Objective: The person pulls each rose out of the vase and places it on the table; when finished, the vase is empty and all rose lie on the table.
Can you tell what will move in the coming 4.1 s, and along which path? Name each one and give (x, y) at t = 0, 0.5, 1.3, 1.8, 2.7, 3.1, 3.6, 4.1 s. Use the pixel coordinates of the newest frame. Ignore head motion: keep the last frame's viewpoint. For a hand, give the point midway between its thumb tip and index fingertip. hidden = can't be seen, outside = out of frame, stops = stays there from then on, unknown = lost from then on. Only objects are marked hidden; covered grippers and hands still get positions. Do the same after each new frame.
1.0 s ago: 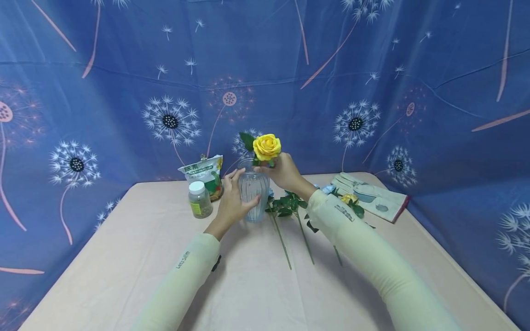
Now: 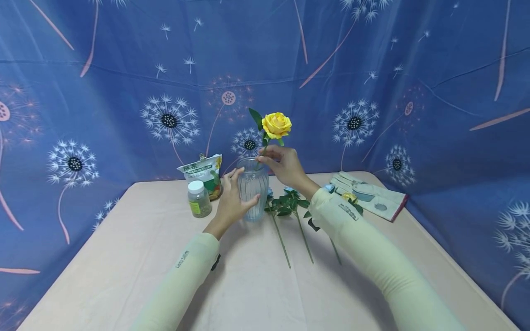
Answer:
large yellow rose: (272, 134) (276, 139) (316, 101) (306, 118) (273, 194) (266, 213) (258, 224) (259, 229)
right hand: (262, 157) (260, 161) (286, 133) (291, 159) (288, 231) (284, 248) (280, 255) (279, 257)

